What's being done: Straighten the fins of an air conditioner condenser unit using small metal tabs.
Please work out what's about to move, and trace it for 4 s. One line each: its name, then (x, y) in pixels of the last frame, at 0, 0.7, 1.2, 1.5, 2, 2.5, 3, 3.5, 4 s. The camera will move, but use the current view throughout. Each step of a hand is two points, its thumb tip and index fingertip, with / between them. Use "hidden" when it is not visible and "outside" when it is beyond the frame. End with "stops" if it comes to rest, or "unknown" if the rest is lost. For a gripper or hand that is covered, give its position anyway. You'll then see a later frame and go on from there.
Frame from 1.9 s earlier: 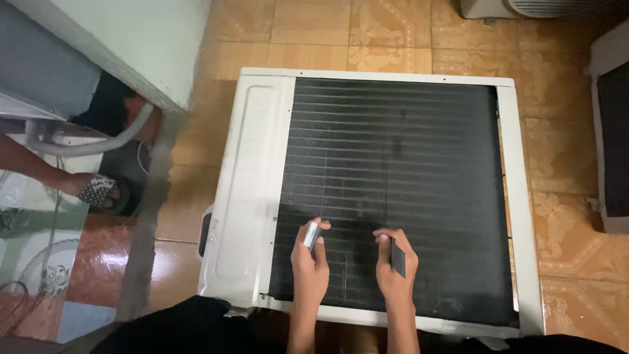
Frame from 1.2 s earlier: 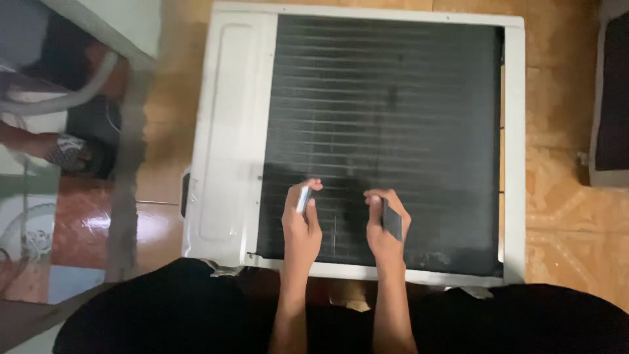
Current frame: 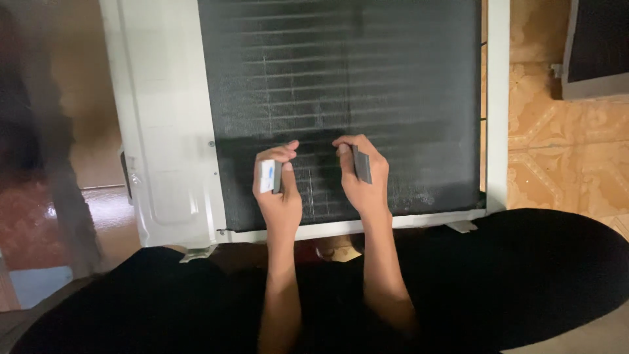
metal tab with white and blue label: (270, 176) (272, 171) (271, 174) (279, 169) (286, 168) (291, 170) (286, 171) (300, 169) (304, 169)
plain dark gray metal tab: (362, 164) (364, 162) (366, 165) (352, 163) (358, 165) (365, 170) (349, 167) (338, 166) (335, 168)
left hand: (287, 159)/(292, 158) (301, 173)/(288, 152) (305, 172)/(291, 156) (305, 169)/(293, 145) (310, 170)/(301, 143) (307, 165)/(302, 140) (305, 169)/(301, 145) (313, 172)/(310, 151) (315, 174)/(315, 149)
right hand: (347, 145)/(334, 146) (348, 138)/(334, 141) (348, 139)/(332, 144) (339, 140)/(330, 143) (344, 139)/(330, 147) (347, 142)/(331, 150) (334, 149)/(326, 153) (330, 153)/(324, 152) (321, 154)/(319, 158)

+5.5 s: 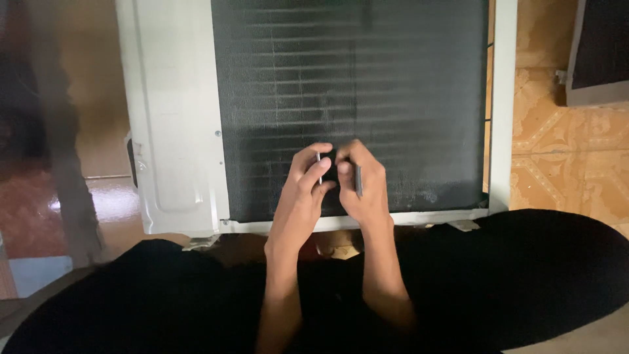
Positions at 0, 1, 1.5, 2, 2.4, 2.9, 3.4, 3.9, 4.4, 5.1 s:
metal tab with white and blue label: (319, 168) (330, 166) (335, 166) (328, 170) (334, 167) (296, 139) (291, 43) (287, 39) (309, 43) (328, 47)
plain dark gray metal tab: (358, 180) (356, 175) (365, 177) (380, 180) (362, 177) (382, 155) (357, 57) (389, 60) (365, 59) (360, 57)
left hand: (333, 179)/(333, 158) (330, 181)/(342, 152) (332, 179)/(346, 151) (339, 182)/(339, 156) (333, 182)/(344, 150) (320, 152)/(283, 117) (307, 68)/(284, 12) (313, 73)/(289, 16) (317, 72)/(303, 20) (324, 85)/(323, 33)
right hand: (345, 160)/(335, 164) (338, 155)/(336, 171) (348, 151)/(343, 169) (367, 155)/(353, 171) (346, 153)/(342, 167) (367, 135)/(350, 143) (334, 60)/(335, 49) (355, 47)/(356, 45) (345, 53)/(343, 51) (346, 55)/(342, 44)

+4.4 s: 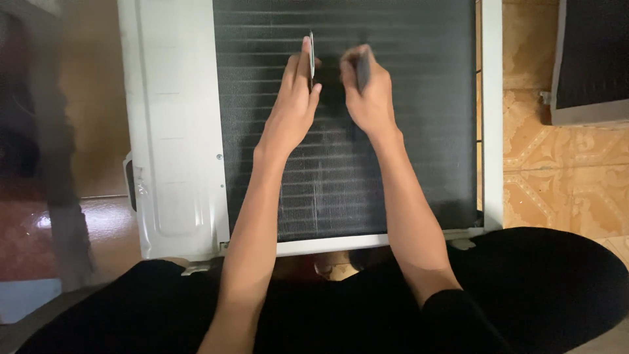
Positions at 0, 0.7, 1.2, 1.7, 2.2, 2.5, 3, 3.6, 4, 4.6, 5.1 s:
metal tab with white and blue label: (312, 59) (329, 62) (335, 62) (330, 59) (331, 65) (328, 64) (326, 59) (333, 62) (329, 62) (325, 62) (319, 56)
plain dark gray metal tab: (363, 71) (358, 71) (358, 71) (371, 64) (389, 55) (379, 60) (374, 61) (364, 64) (371, 62) (355, 66) (352, 68)
left hand: (318, 85)/(307, 38) (325, 97)/(324, 50) (340, 95)/(329, 52) (339, 92)/(328, 50) (340, 92)/(330, 51) (338, 89)/(329, 49) (338, 86)/(327, 42) (339, 90)/(330, 47) (338, 90)/(329, 48) (333, 91)/(323, 48) (327, 86)/(319, 44)
right hand: (345, 66)/(343, 64) (346, 69)/(342, 59) (350, 61)/(344, 65) (361, 58)/(353, 60) (368, 50)/(354, 54) (368, 56)/(356, 58) (363, 58)/(351, 61) (354, 61)/(344, 63) (351, 62)/(342, 61) (341, 66)/(331, 66) (336, 68)/(330, 57)

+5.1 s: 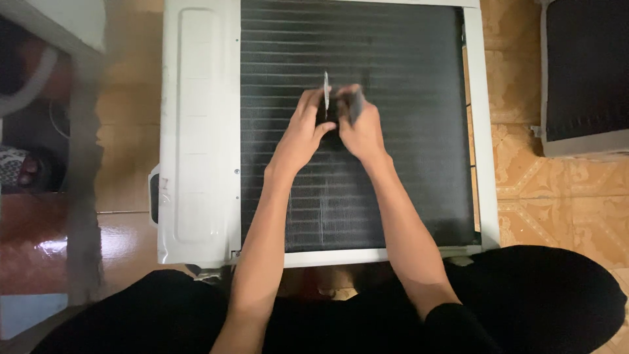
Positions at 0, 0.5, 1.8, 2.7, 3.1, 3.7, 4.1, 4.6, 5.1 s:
metal tab with white and blue label: (326, 94) (326, 97) (313, 96) (313, 96) (308, 97) (305, 95) (305, 100) (304, 99) (294, 96)
plain dark gray metal tab: (355, 104) (350, 106) (344, 113) (334, 116) (329, 117) (329, 116) (331, 112) (326, 110) (320, 112)
left hand: (333, 119)/(327, 85) (331, 123)/(325, 89) (324, 125)/(316, 88) (317, 129)/(310, 95) (312, 129)/(306, 94) (306, 128)/(301, 81) (306, 132)/(305, 75) (311, 126)/(304, 77) (305, 124)/(304, 79)
right hand: (341, 104)/(336, 96) (338, 104)/(330, 101) (327, 110)/(323, 103) (321, 115)/(320, 111) (316, 114)/(315, 111) (312, 116)/(313, 105) (316, 121)/(320, 105) (308, 123)/(310, 95) (297, 130)/(303, 93)

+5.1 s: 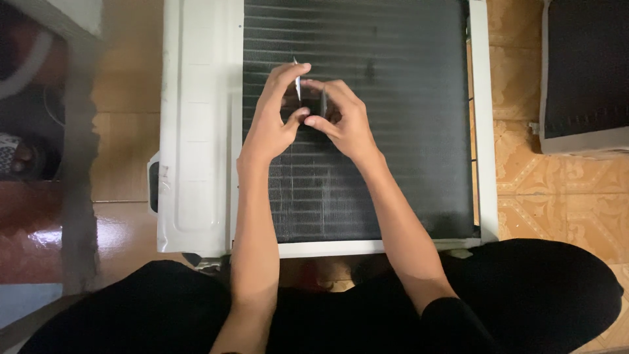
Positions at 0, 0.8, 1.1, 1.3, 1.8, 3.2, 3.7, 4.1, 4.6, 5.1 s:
metal tab with white and blue label: (298, 85) (294, 81) (294, 81) (288, 78) (286, 77) (285, 78) (281, 75) stops
plain dark gray metal tab: (323, 102) (326, 102) (321, 103) (326, 100) (326, 101) (313, 100) (303, 107) (303, 104) (299, 98) (304, 86)
left hand: (307, 114)/(308, 66) (301, 102)/(305, 65) (301, 101)/(304, 65) (303, 92)/(298, 61) (297, 87)/(294, 59) (295, 95)/(296, 63) (291, 92)/(281, 50) (296, 89)/(281, 51) (291, 93)/(269, 50) (295, 103)/(286, 60)
right hand: (300, 120)/(307, 82) (305, 117)/(313, 77) (301, 118)/(308, 81) (306, 113)/(315, 76) (307, 111)/(315, 79) (297, 117)/(308, 73) (289, 127)/(300, 78) (289, 126)/(296, 84) (290, 124)/(300, 79) (294, 114)/(306, 71)

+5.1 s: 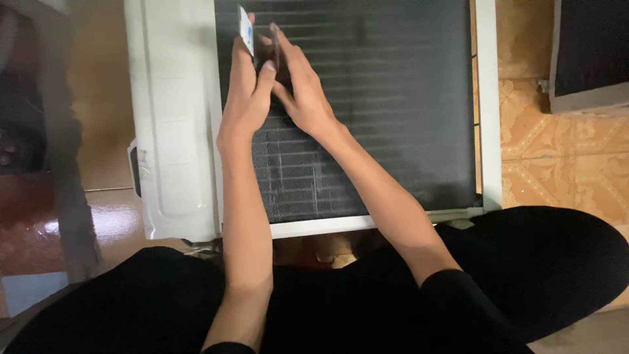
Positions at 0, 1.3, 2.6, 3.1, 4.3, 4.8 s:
metal tab with white and blue label: (248, 34) (261, 52) (269, 58) (284, 58) (278, 168) (284, 174)
plain dark gray metal tab: (276, 49) (362, 50) (382, 52) (364, 52) (369, 167) (377, 171)
left hand: (268, 70)/(252, 20) (267, 69)/(266, 50) (286, 74)/(283, 55) (293, 78)/(293, 60) (294, 157)/(293, 142) (302, 160)/(304, 146)
right hand: (269, 83)/(275, 31) (352, 54)/(354, 43) (361, 45)/(364, 42) (353, 55)/(353, 49) (352, 145)/(344, 144) (352, 149)/(343, 147)

